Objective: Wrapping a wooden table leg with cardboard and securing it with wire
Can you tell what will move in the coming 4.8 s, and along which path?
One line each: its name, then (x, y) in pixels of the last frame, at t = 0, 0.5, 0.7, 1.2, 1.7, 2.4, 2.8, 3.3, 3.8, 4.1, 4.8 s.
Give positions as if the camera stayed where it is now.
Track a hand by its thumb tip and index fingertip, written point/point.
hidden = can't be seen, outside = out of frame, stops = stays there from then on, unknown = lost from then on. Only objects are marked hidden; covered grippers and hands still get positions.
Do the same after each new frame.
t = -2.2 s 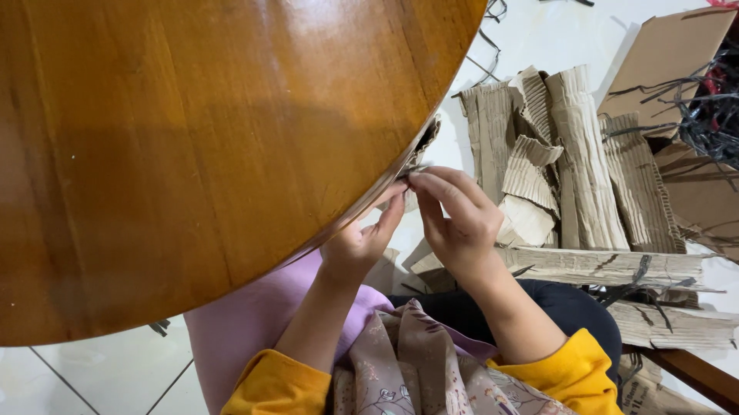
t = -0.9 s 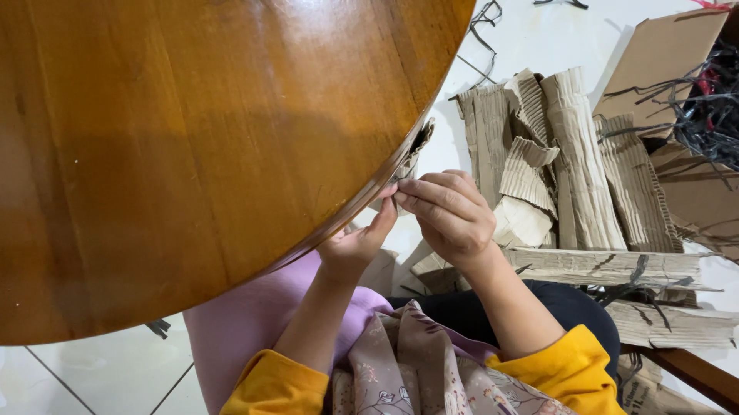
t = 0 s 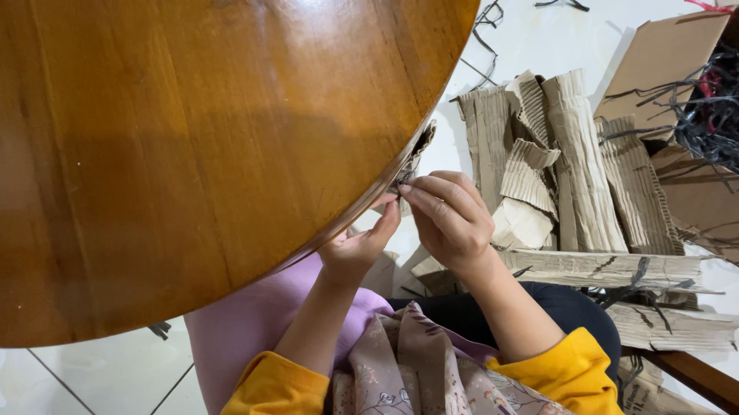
left hand: (393, 200)/(379, 200) (394, 199)/(374, 204) (403, 195)/(381, 196) (397, 195)/(390, 196) (388, 190)/(394, 191) (401, 197)/(379, 171) (388, 188)/(365, 181) (386, 201)/(352, 184) (424, 279)/(420, 251) (438, 270)/(441, 251) (452, 252)/(459, 243)
right hand: (410, 189)/(399, 192) (405, 195)/(410, 188) (403, 191)/(411, 188) (410, 189)/(399, 188) (411, 191)/(405, 200) (397, 204)/(400, 203) (396, 204)/(403, 198) (418, 171)/(441, 180) (433, 262)/(432, 245) (477, 264)/(479, 249) (461, 213)/(471, 190)

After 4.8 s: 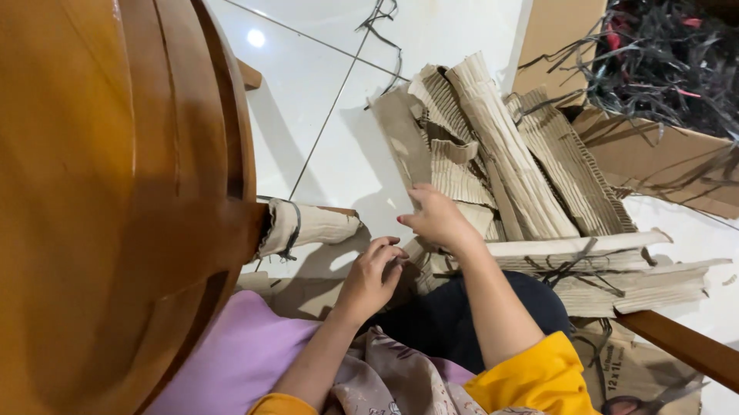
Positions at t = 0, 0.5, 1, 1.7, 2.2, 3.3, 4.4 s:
long corrugated cardboard strip: (404, 144) (402, 156) (397, 130) (469, 128) (423, 134) stops
left hand: (397, 269)/(401, 258) (395, 265)/(402, 259) (379, 310)/(390, 313) (412, 298)/(407, 268) (436, 294)/(439, 282) (487, 274)/(495, 263) (298, 248)/(280, 235)
right hand: (398, 226)/(406, 198) (413, 214)/(424, 193) (381, 190)/(402, 185) (452, 175)/(460, 169) (462, 292)/(460, 287) (516, 302)/(535, 279) (390, 201)/(372, 200)

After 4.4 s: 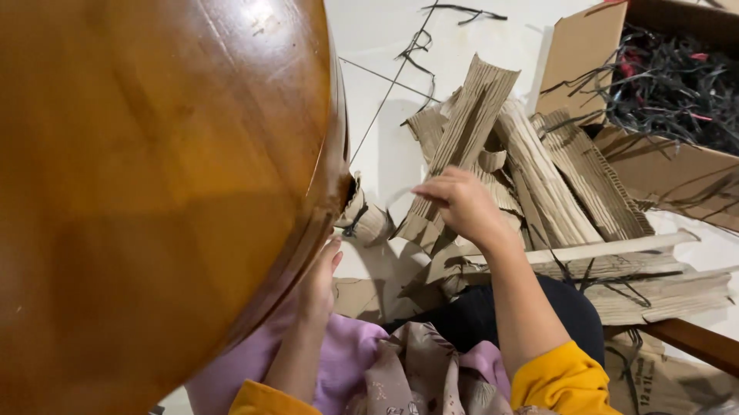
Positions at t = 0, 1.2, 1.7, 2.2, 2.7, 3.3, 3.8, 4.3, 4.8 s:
black wire tie: hidden hidden hidden (377, 257) (373, 247) (375, 241) (372, 243) (365, 240) (365, 235)
left hand: (343, 242)/(325, 232) (330, 232)/(325, 233) (336, 248)/(341, 261) (373, 255)/(368, 255) (368, 240)/(364, 242) (376, 243)/(371, 236) (379, 249)/(365, 240) (362, 245)/(356, 251) (368, 240)/(347, 239)
right hand: (433, 198)/(417, 196) (366, 192)/(360, 195) (376, 197)/(368, 202) (398, 235)/(393, 229) (372, 266)/(366, 266) (379, 247)/(378, 236) (376, 240)/(364, 231) (372, 239)/(379, 242) (377, 240)/(375, 242)

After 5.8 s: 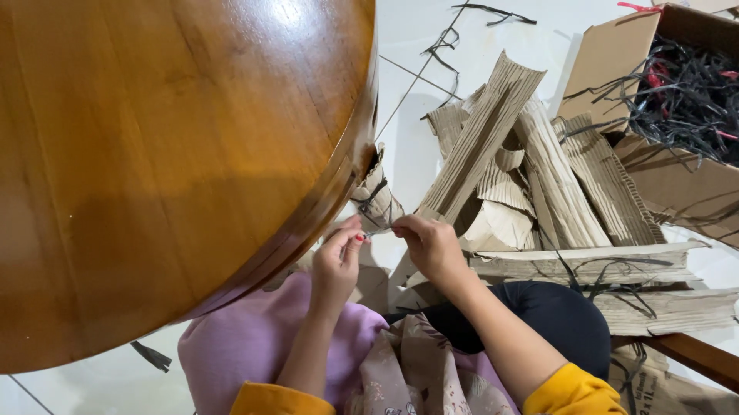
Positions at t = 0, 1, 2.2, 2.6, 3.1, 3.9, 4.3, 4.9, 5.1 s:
black wire tie: (379, 232) (370, 226) (377, 220) (381, 213) (378, 215) (383, 217) (378, 218) stops
left hand: (361, 235)/(368, 238) (354, 232)/(353, 232) (374, 213)/(380, 224) (379, 217)/(380, 217) (373, 221)/(370, 216) (381, 217)/(377, 217) (381, 220)/(378, 216) (384, 225)/(378, 219) (383, 227)/(375, 220)
right hand: (399, 229)/(392, 227) (395, 240)/(386, 246) (407, 213)/(400, 219) (405, 212)/(401, 218) (401, 219)/(400, 223) (367, 246)/(372, 253) (385, 222)/(389, 217) (383, 221)/(379, 232) (381, 221)/(380, 232)

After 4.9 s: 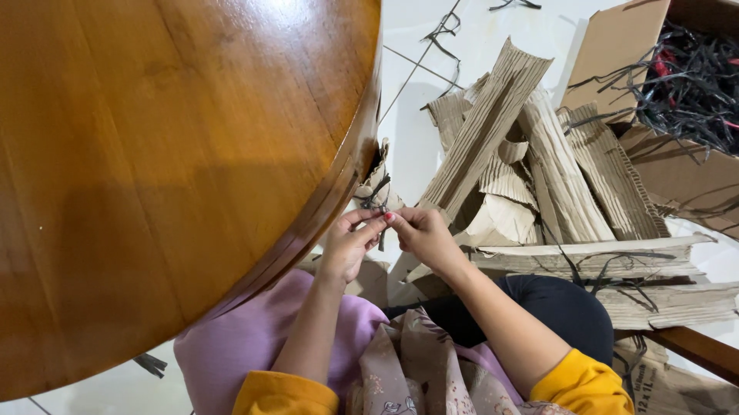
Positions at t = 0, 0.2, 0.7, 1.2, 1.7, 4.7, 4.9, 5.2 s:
black wire tie: (383, 217) (384, 216) (385, 210) (387, 207) (385, 210) (375, 191) stops
black wire tie: hidden hidden hidden hidden hidden (575, 243) (549, 222) (446, 194)
right hand: (387, 214)/(383, 225) (385, 214)/(384, 226) (383, 219)/(385, 215) (389, 211)/(386, 205) (390, 210)/(390, 199) (560, 268)/(564, 250) (544, 262)/(541, 252) (452, 211)/(443, 183)

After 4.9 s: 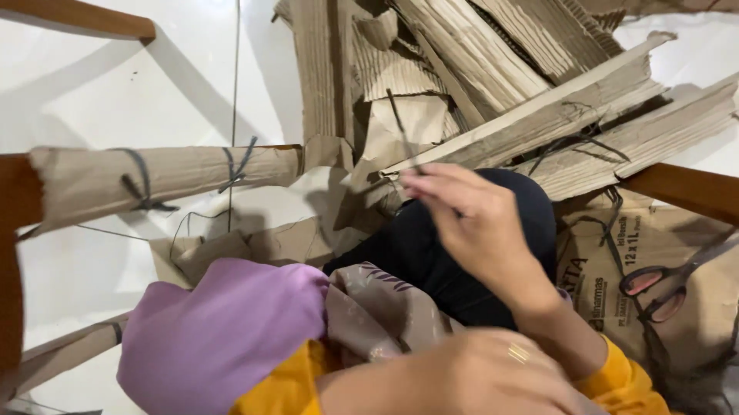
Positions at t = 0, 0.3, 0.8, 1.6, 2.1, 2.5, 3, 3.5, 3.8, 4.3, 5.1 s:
black wire tie: (406, 141) (280, 155) (293, 142) (260, 135) (269, 130) (247, 142) (260, 144) (285, 146) (289, 171) (287, 180) (287, 178)
left hand: outside (355, 403)/(383, 381) (271, 269)/(274, 239) (288, 216)/(261, 193) (264, 207)/(236, 180) (215, 194)/(201, 178) (248, 183)/(256, 180) (256, 194)/(262, 187) (275, 196)/(275, 191) (278, 176)/(281, 179) (285, 189)/(278, 178)
right hand: (417, 193)/(406, 183) (299, 171)/(270, 142) (297, 154)/(284, 125) (260, 197)/(252, 150) (270, 187)/(264, 146) (237, 197)/(221, 149) (241, 197)/(217, 152) (285, 150)/(285, 152) (291, 179)/(293, 177) (285, 191)/(286, 186) (286, 183)/(286, 171)

